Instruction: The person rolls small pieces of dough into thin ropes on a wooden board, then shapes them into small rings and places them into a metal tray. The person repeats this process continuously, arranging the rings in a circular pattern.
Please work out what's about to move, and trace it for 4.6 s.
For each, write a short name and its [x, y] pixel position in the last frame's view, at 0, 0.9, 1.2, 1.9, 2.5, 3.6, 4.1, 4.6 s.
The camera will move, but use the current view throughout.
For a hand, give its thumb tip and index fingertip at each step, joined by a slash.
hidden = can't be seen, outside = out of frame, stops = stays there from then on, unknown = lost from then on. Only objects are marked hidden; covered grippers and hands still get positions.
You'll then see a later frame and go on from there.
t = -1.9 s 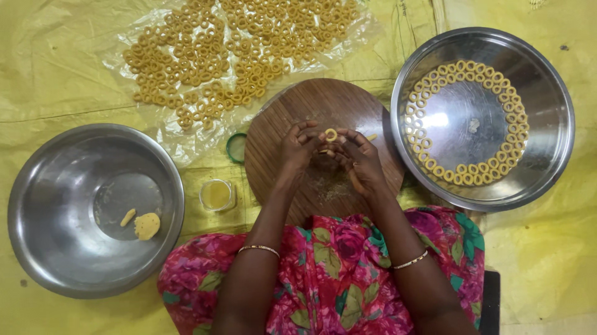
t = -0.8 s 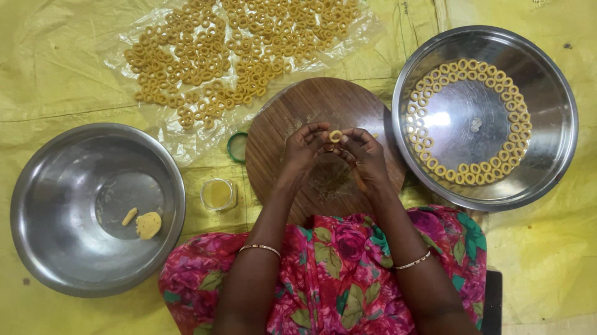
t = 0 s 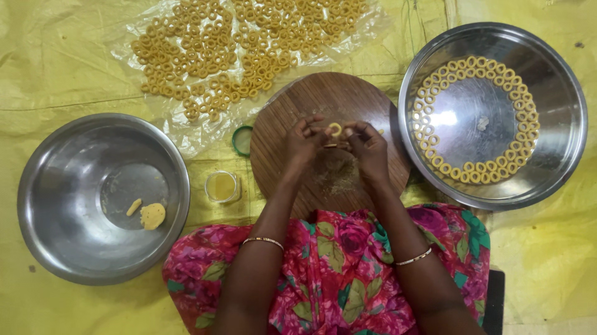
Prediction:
small yellow dough ring: [334, 129] [303, 132] [293, 133] stops
thin yellow dough rope: [336, 145] [360, 140] [368, 138] [339, 131] [325, 131] [331, 138] [323, 118] [322, 118]
left hand: [327, 130]/[321, 118] [300, 134]/[299, 119] [318, 126]/[316, 122] [326, 131]/[326, 129] [319, 128]/[321, 137] [322, 133]/[318, 136] [328, 133]/[324, 126] [322, 130]/[323, 128]
right hand: [348, 132]/[348, 127] [338, 148]/[336, 141] [335, 149]/[337, 139] [349, 142]/[347, 138] [342, 145]/[338, 142] [345, 141]/[344, 138] [343, 142]/[340, 138] [342, 146]/[339, 142]

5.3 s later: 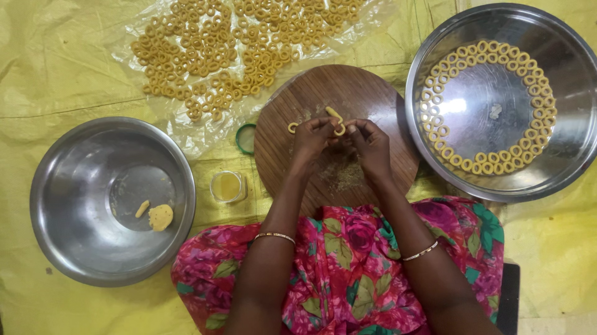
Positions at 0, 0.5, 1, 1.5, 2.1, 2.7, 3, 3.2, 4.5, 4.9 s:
small yellow dough ring: [340, 129] [339, 130] [337, 130] [303, 146] stops
small yellow dough ring: hidden hidden hidden hidden hidden [336, 125] [343, 130] stops
thin yellow dough rope: [333, 114] [334, 115] [334, 118] hidden hidden [352, 141] stops
left hand: [334, 121]/[338, 121] [338, 124]/[339, 124] [340, 128]/[337, 125] [342, 135]/[343, 127] [331, 127]/[330, 122] [333, 120]/[331, 120] [341, 122]/[341, 123] [343, 125]/[344, 127] [342, 130]/[339, 121] [342, 130]/[342, 118]

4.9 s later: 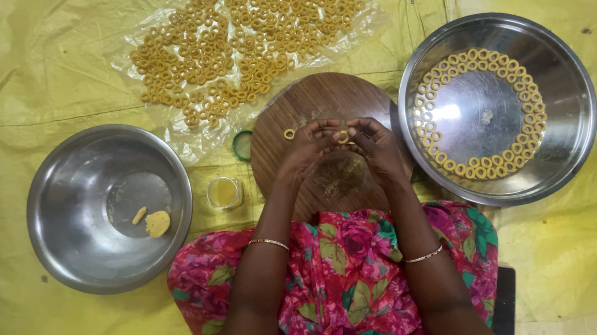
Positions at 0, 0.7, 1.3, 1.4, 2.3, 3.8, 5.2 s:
small yellow dough ring: [342, 137] [343, 126] [341, 127] [341, 127] [337, 122] [453, 145] hidden
left hand: [337, 135]/[337, 123] [330, 125]/[331, 118] [334, 125]/[332, 117] [333, 125]/[331, 116] [331, 121]/[326, 112] [359, 143]/[361, 129] [422, 161]/[396, 142]
right hand: [353, 131]/[351, 126] [352, 132]/[349, 130] [349, 134]/[346, 130] [349, 134]/[346, 130] [357, 127]/[352, 122] [457, 146]/[462, 147] [472, 136]/[468, 134]

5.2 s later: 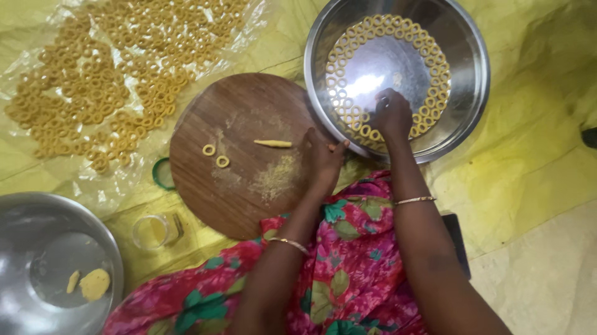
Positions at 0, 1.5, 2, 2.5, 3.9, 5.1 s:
small yellow dough ring: [209, 150] hidden [271, 130] [359, 112] hidden hidden
small yellow dough ring: [223, 162] [223, 162] [223, 162] [223, 162] [223, 162] [255, 124]
left hand: [342, 137]/[314, 125] [196, 150]/[195, 142] [264, 134]/[260, 126] [267, 133]/[265, 124] [266, 131]/[263, 122] [247, 124]/[243, 118]
right hand: [383, 99]/[379, 98] [292, 124]/[287, 120] [272, 132]/[273, 127] [364, 107]/[365, 107] [367, 108]/[366, 104] [260, 129]/[261, 119]

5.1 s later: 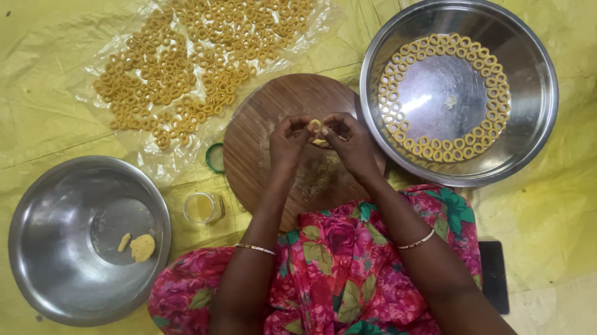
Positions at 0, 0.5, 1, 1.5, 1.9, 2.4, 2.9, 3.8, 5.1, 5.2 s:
thin wooden toothpick: hidden hidden hidden hidden hidden hidden hidden hidden [220, 152] [224, 165]
left hand: [312, 124]/[308, 119] [315, 126]/[313, 119] [318, 127]/[316, 124] [315, 126]/[317, 122] [312, 126]/[313, 119] [314, 128]/[314, 119] [321, 131]/[321, 124] [329, 125]/[330, 119] [228, 150]/[229, 141] [231, 156]/[231, 147]
right hand: [324, 131]/[326, 122] [331, 126]/[328, 122] [329, 128]/[327, 124] [329, 128]/[327, 125] [329, 129]/[327, 126] [329, 130]/[326, 127] [331, 131]/[328, 126] [431, 124]/[428, 127] [372, 159]/[375, 145] [353, 156]/[351, 130]

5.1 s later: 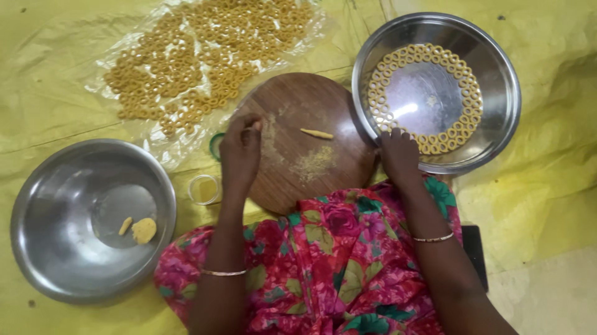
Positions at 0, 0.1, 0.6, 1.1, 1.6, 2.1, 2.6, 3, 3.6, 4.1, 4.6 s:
thin yellow dough rope: [317, 134] [317, 134] [305, 137] [305, 141] [309, 140] [314, 138] [318, 137] [315, 139] [311, 141] [307, 143] [296, 132]
thin wooden toothpick: [250, 128] [252, 141] [251, 128] [251, 122] [256, 127] hidden hidden hidden [259, 125] stops
left hand: [258, 126]/[258, 120] [259, 133]/[259, 126] [259, 123]/[260, 119] [258, 117]/[258, 109] [262, 120]/[263, 113] [268, 122]/[265, 112] [269, 119]/[267, 110] [264, 120]/[266, 112] stops
right hand: [379, 149]/[382, 136] [363, 144]/[362, 121] [312, 144]/[305, 135] [290, 167]/[287, 141] [282, 156]/[282, 129] [292, 159]/[290, 136] [289, 172]/[286, 150] [288, 150]/[288, 124] [285, 148]/[282, 125] [296, 159]/[291, 141] [285, 143]/[287, 117]

